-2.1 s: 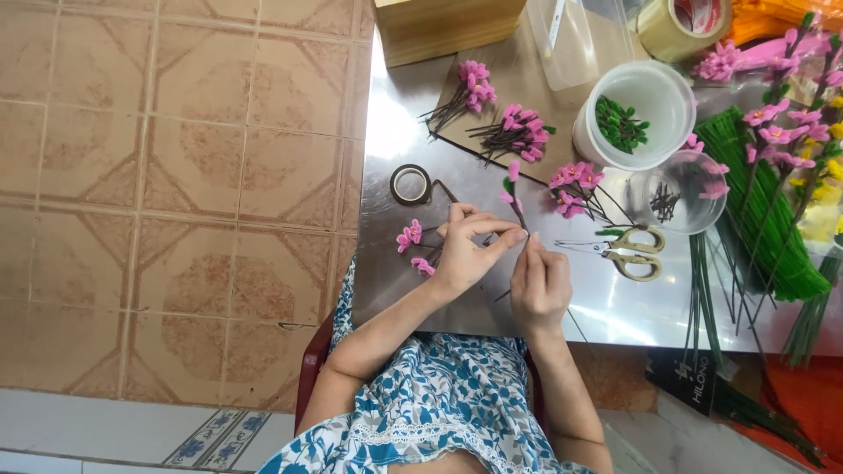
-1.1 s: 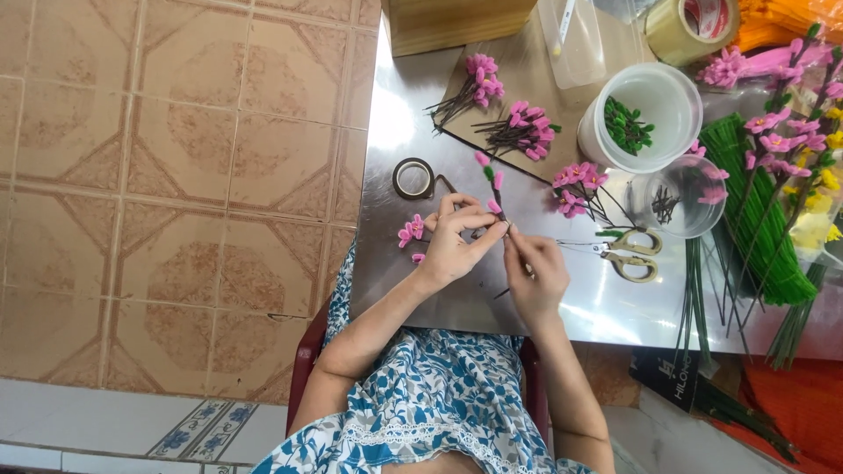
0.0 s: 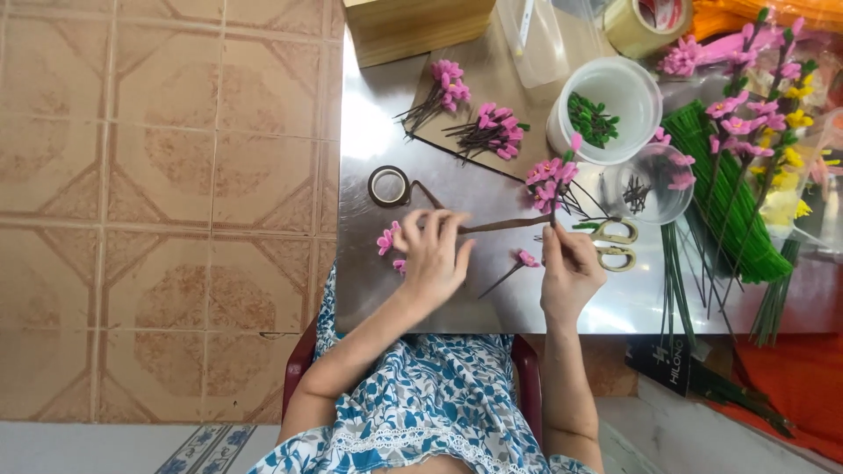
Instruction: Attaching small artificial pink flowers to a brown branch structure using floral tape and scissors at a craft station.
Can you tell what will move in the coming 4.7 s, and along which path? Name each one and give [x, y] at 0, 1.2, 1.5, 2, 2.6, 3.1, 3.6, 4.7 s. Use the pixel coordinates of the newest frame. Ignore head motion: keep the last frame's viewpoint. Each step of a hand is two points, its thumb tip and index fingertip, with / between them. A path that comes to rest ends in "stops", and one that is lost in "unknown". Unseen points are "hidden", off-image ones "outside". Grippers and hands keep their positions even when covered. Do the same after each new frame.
brown branch with pink buds: [553, 217] [529, 235] [534, 225] [561, 221] [527, 228] [513, 246] [509, 248] [498, 249]
open pink flower on wire stem: [522, 261] [489, 229] [460, 298] [503, 282] [465, 257] [465, 247] [497, 248] [490, 252]
left hand: [472, 237]/[467, 220] [454, 270]/[461, 262] [437, 330]/[431, 328] [477, 298]/[465, 303] [445, 265]/[454, 273] [486, 273]/[489, 263] [502, 269]/[492, 271] [499, 266]/[486, 257]
right hand: [549, 228]/[555, 223] [527, 256]/[529, 249] [537, 238]/[539, 233] [559, 236]/[561, 228] [527, 251]/[529, 244] [511, 269]/[513, 260] [505, 277]/[504, 266] [495, 277]/[500, 265]

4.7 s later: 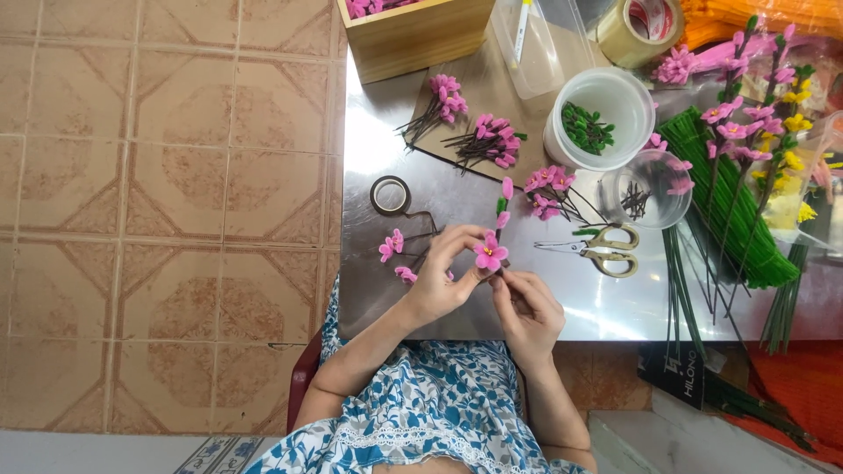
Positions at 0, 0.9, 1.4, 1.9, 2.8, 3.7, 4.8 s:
brown branch with pink buds: [498, 250] [491, 225] [498, 226] [493, 231] [500, 233] [510, 225] [516, 234]
open pink flower on wire stem: [490, 253] [480, 218] [486, 216] [492, 215] [494, 221] [497, 211] [505, 222]
left hand: [499, 266]/[486, 258] [498, 238]/[499, 238] [502, 240]/[495, 239] [495, 234]/[492, 241] [503, 236]/[499, 235] [515, 238]/[504, 228] [515, 235]/[511, 237]
right hand: [496, 278]/[501, 266] [501, 250]/[508, 231] [510, 236]/[505, 234] [500, 252]/[503, 238] [505, 249]/[507, 241] [515, 238]/[514, 240] [528, 251]/[537, 231]

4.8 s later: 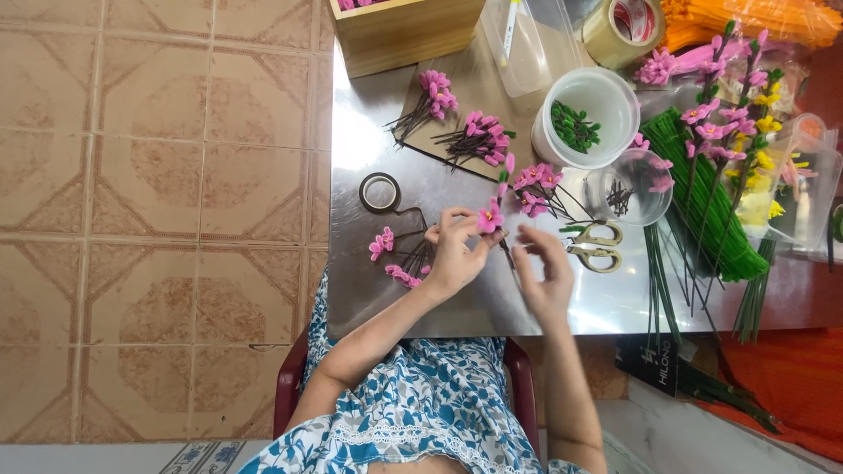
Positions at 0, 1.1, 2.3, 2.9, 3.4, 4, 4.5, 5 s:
brown branch with pink buds: [501, 230] [502, 220] [487, 223] [477, 223] [487, 226] [471, 226] [479, 231] [484, 228]
open pink flower on wire stem: [490, 219] [490, 198] [486, 197] [468, 209] [482, 217] stops
left hand: [500, 231]/[496, 234] [493, 226]/[498, 223] [485, 227]/[485, 224] [482, 231]/[478, 231] [489, 239]/[484, 243] [592, 141]/[593, 148] [582, 119]/[581, 122] [603, 129]/[624, 108]
right hand: [513, 248]/[522, 227] [508, 241]/[508, 229] [485, 248]/[494, 231] [490, 232]/[488, 227] [488, 243]/[492, 237] [474, 234]/[472, 233] [480, 240]/[477, 235] [485, 237]/[484, 231]

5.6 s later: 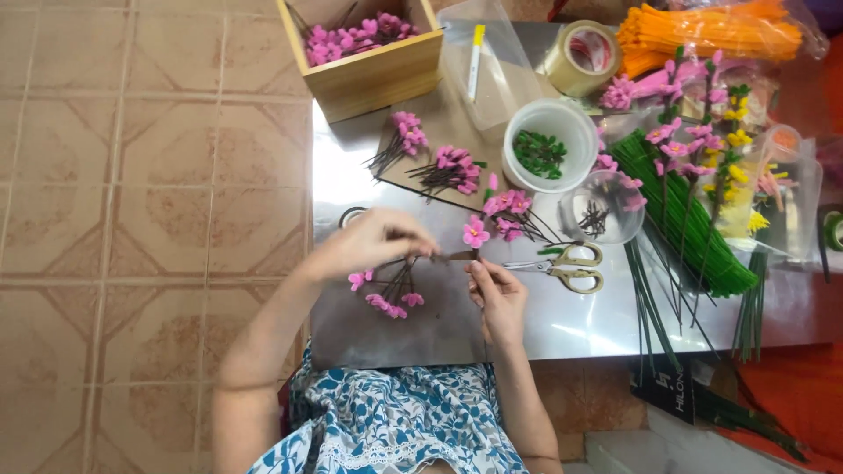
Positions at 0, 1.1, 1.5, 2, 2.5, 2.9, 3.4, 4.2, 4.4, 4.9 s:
brown branch with pink buds: [477, 250] [448, 281] [445, 287] [455, 277] [437, 279] [434, 284] [438, 277] [430, 266] [432, 260] [430, 256]
open pink flower on wire stem: [476, 233] [455, 269] [451, 284] [462, 261] [441, 262] [438, 267] [441, 259] [409, 257] [412, 244] [410, 245]
small green leaf sprig: hidden [439, 293] [440, 298] [448, 278] [435, 289] [428, 288] [429, 275] [428, 256] [431, 247] [429, 245]
left hand: [426, 250]/[437, 251] [438, 292]/[432, 286] [440, 296]/[431, 292] [442, 298]/[437, 295] [428, 279]/[424, 280] [426, 275]/[429, 277] [429, 285]/[425, 284] [430, 270]/[428, 263] [431, 267]/[430, 262] [430, 257]/[430, 251]
right hand: [476, 263]/[475, 258] [456, 308]/[454, 290] [443, 310]/[446, 298] [458, 292]/[464, 286] [442, 299]/[437, 288] [431, 305]/[433, 289] [441, 288]/[440, 282] [431, 281]/[435, 274] [439, 271]/[438, 275] [441, 272]/[441, 267]

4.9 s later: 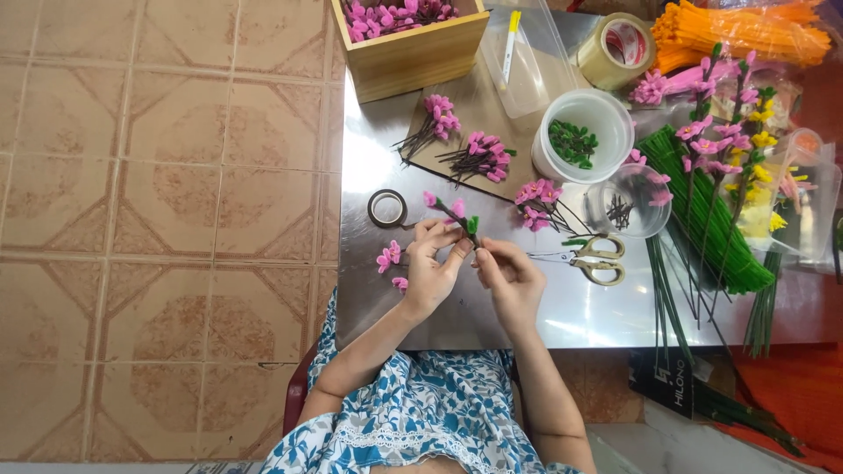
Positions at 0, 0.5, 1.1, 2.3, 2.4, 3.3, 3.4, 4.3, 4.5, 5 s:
brown branch with pink buds: [472, 237] [472, 232] [471, 230] [505, 238] [504, 235] [500, 235] [502, 236] [490, 237] stops
open pink flower on wire stem: [452, 225] [464, 203] [472, 203] [503, 223] [504, 221] [509, 221] [508, 223] [474, 217] stops
small green leaf sprig: [472, 225] [471, 221] [461, 221] hidden hidden [496, 228] [496, 232] [494, 226] stops
left hand: [472, 237]/[472, 231] [474, 233]/[471, 234] [469, 232]/[475, 232] [499, 252]/[494, 253] [499, 255]/[493, 248] [496, 256]/[491, 259] [498, 257]/[494, 264] [496, 255]/[495, 239] [492, 252]/[495, 239] [490, 249]/[493, 243]
right hand: [482, 253]/[483, 248] [482, 246]/[485, 245] [474, 250]/[475, 240] [497, 242]/[498, 257] [496, 241]/[493, 253] [481, 234]/[501, 241] [485, 238]/[505, 241] [493, 258]/[493, 256] [493, 262]/[492, 254] [491, 255]/[491, 246]

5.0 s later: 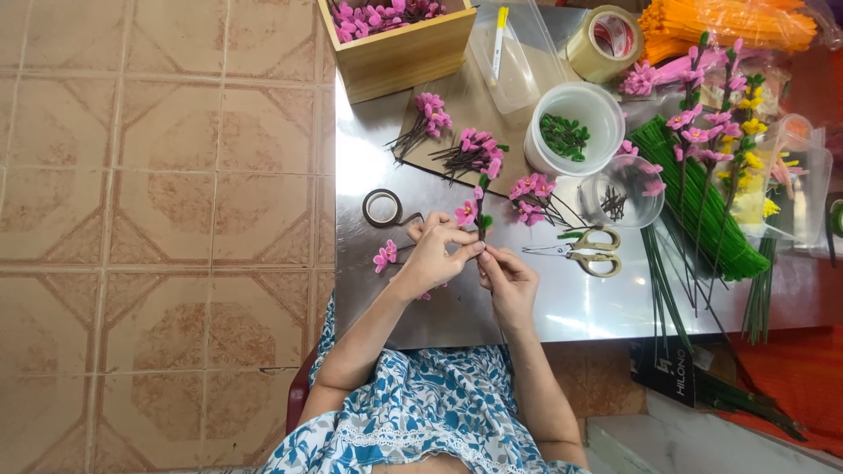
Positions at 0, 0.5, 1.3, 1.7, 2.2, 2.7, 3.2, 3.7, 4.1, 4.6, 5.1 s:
brown branch with pink buds: [481, 230] [522, 229] [527, 235] [526, 230] [502, 242] [488, 244] [483, 245] [489, 244] [472, 241] [463, 241] [470, 235]
open pink flower on wire stem: [466, 213] [517, 206] [524, 211] [522, 203] [493, 218] [475, 227] [471, 232] [479, 225] [457, 217] [448, 215] [464, 202]
small green leaf sprig: [485, 221] [529, 220] [535, 225] [534, 220] [511, 229] [493, 233] [488, 232] [492, 228] [476, 230] [455, 235] [456, 218]
small pink bud on wire stem: hidden hidden hidden hidden [497, 242] [475, 255] [476, 249] [472, 244] [470, 240] [467, 235] [466, 230]
left hand: [481, 246]/[483, 240] [445, 199]/[435, 176] [491, 162]/[485, 158] [476, 162]/[472, 160] [493, 263]/[489, 258] [482, 260]/[472, 265] [484, 260]/[476, 247] [483, 260]/[476, 258] [472, 257]/[469, 256] stops
right hand: [482, 252]/[482, 243] [517, 249]/[518, 241] [524, 252]/[525, 245] [522, 249]/[522, 243] [503, 264]/[502, 253] [489, 268]/[487, 259] [484, 268]/[486, 260] [492, 261]/[494, 256] [478, 267]/[478, 258] [478, 256]/[476, 256] [479, 257]/[479, 256]

